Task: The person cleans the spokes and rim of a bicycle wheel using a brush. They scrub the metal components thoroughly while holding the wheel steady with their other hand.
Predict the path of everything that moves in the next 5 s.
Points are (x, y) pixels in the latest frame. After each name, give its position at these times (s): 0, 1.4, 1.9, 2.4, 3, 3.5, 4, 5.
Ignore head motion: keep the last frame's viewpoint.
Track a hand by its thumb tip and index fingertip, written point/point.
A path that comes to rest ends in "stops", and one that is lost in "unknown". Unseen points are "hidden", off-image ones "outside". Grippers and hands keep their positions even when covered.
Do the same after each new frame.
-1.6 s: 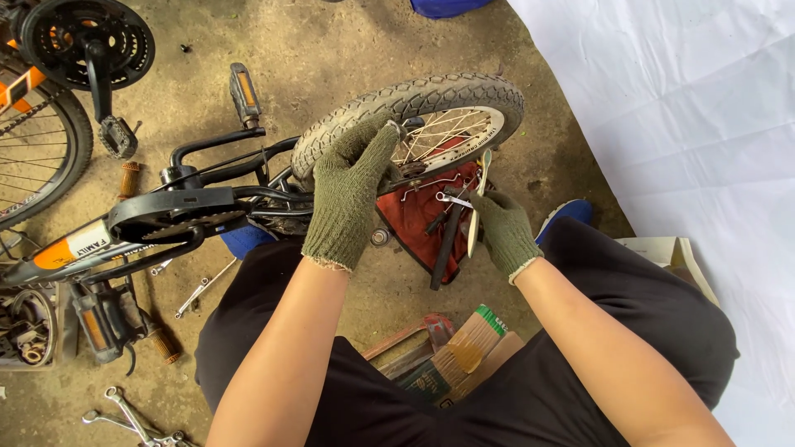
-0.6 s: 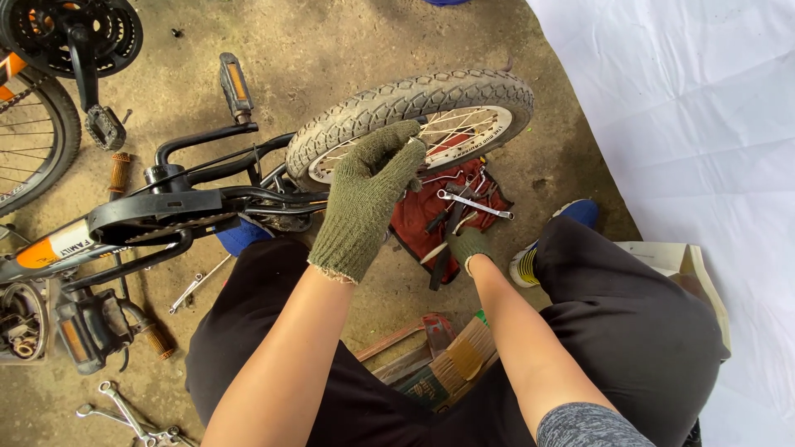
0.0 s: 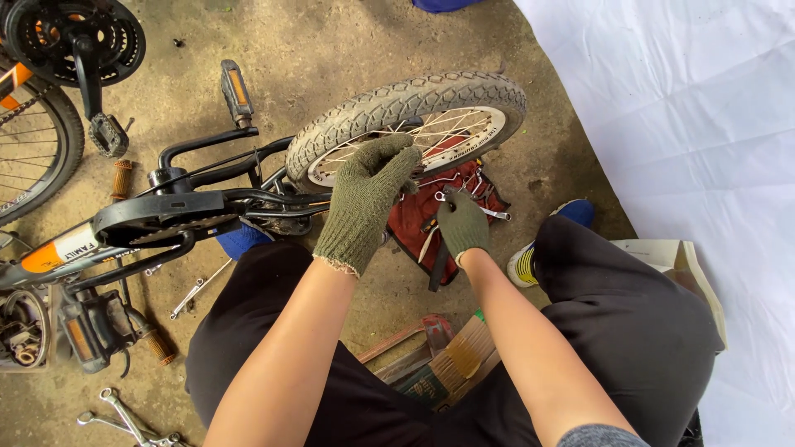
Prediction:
small metal axle nut: hidden (427, 196) (416, 191) stops
left hand: (422, 149)/(418, 141) (365, 125)/(348, 78) (382, 150)/(369, 96) stops
right hand: (437, 203)/(440, 201) (427, 197)/(427, 194) (407, 194)/(414, 189) (405, 191)/(412, 192) (404, 187)/(415, 188) (414, 188)/(419, 185) stops

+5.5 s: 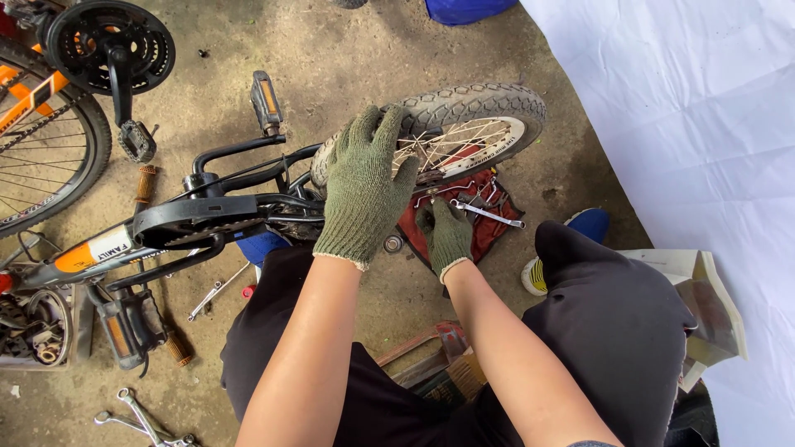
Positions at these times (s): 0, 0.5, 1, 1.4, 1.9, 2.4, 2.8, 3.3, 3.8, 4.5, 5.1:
right hand: (432, 199)/(434, 200) (442, 200)/(439, 201) (430, 200)/(431, 205) (435, 201)/(424, 201) (421, 198)/(418, 200) (425, 202)/(439, 195) (426, 194)/(443, 193) (429, 197)/(440, 196) (422, 208)/(435, 202) (426, 198)/(437, 193) (423, 202)/(433, 199)

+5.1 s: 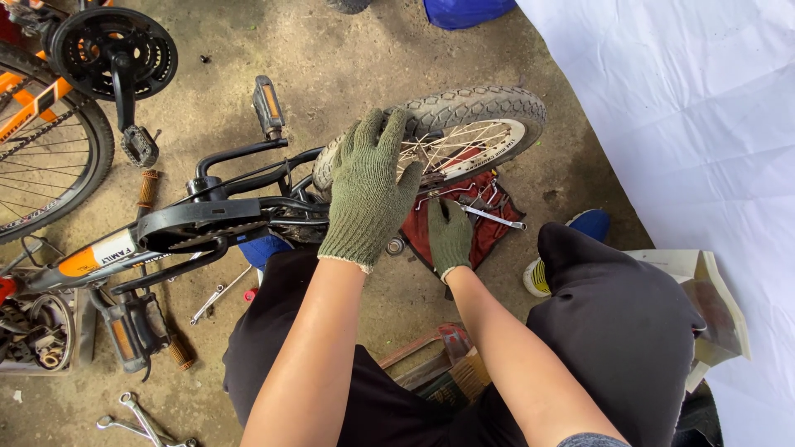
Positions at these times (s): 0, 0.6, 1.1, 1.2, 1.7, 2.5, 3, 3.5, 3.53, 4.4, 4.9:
right hand: (424, 203)/(435, 200) (426, 203)/(434, 205) (422, 202)/(438, 198) (424, 199)/(433, 202) (426, 200)/(439, 197) (429, 195)/(435, 198) (428, 202)/(441, 199) (426, 203)/(440, 199) (427, 202)/(440, 199) (439, 196)/(441, 204) (492, 223)/(500, 230)

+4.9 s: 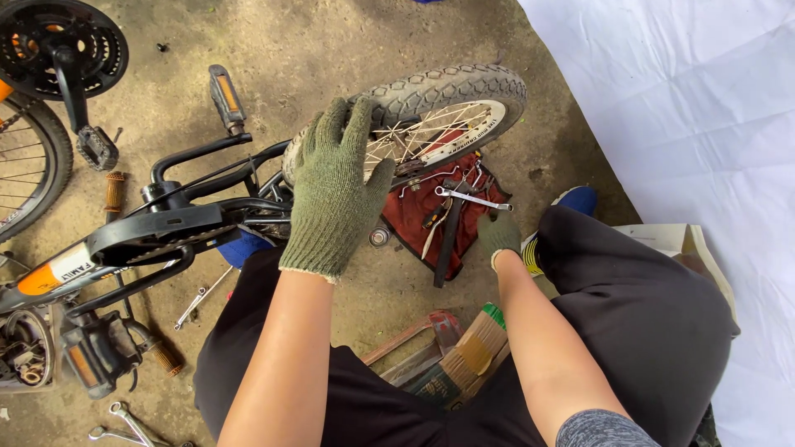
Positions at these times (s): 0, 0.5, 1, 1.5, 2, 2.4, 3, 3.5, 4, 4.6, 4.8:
silver offset ring wrench: (473, 199) (473, 199) (473, 199) (473, 199) (475, 215) (467, 219) (494, 222) (517, 203) (533, 223) (542, 199) (533, 198)
left hand: (388, 164)/(368, 99) (388, 165)/(369, 100) (394, 165)/(375, 98) (394, 166)/(376, 98) (392, 164)/(373, 98) (393, 160)/(377, 97) (396, 155)/(383, 98) (416, 182)/(425, 134) (475, 212)/(473, 201) (407, 284)/(406, 249) (430, 286)/(415, 226)
right hand: (478, 209)/(486, 215) (445, 210)/(453, 204) (444, 227)/(442, 205) (475, 215)/(477, 198) (466, 213)/(468, 194) (457, 218)/(460, 211) (473, 223)/(467, 224) (506, 205)/(475, 190) (516, 225)/(483, 187) (522, 194)/(510, 186) (512, 193)/(506, 189)

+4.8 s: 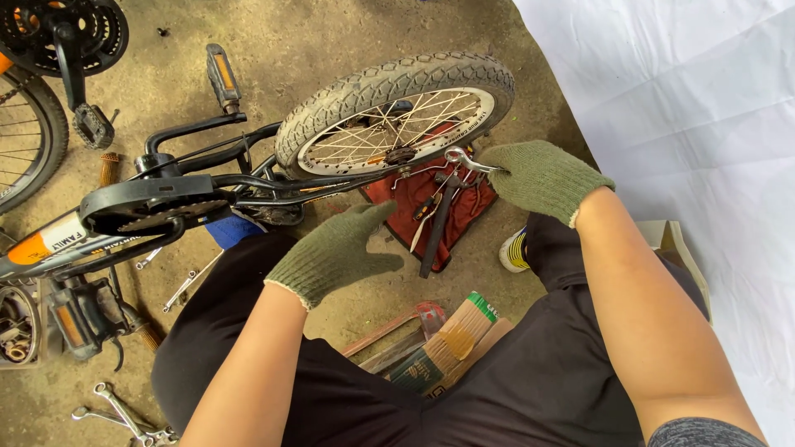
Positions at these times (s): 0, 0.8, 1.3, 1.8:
silver offset ring wrench: (502, 173) (471, 184) (461, 180) (462, 171)
left hand: (405, 260)/(394, 204) (374, 160)/(376, 137) (361, 143)/(361, 112) (365, 149)/(355, 94)
right hand: (488, 173)/(483, 170) (440, 189)/(442, 186) (435, 185)/(443, 183) (450, 182)/(447, 182)

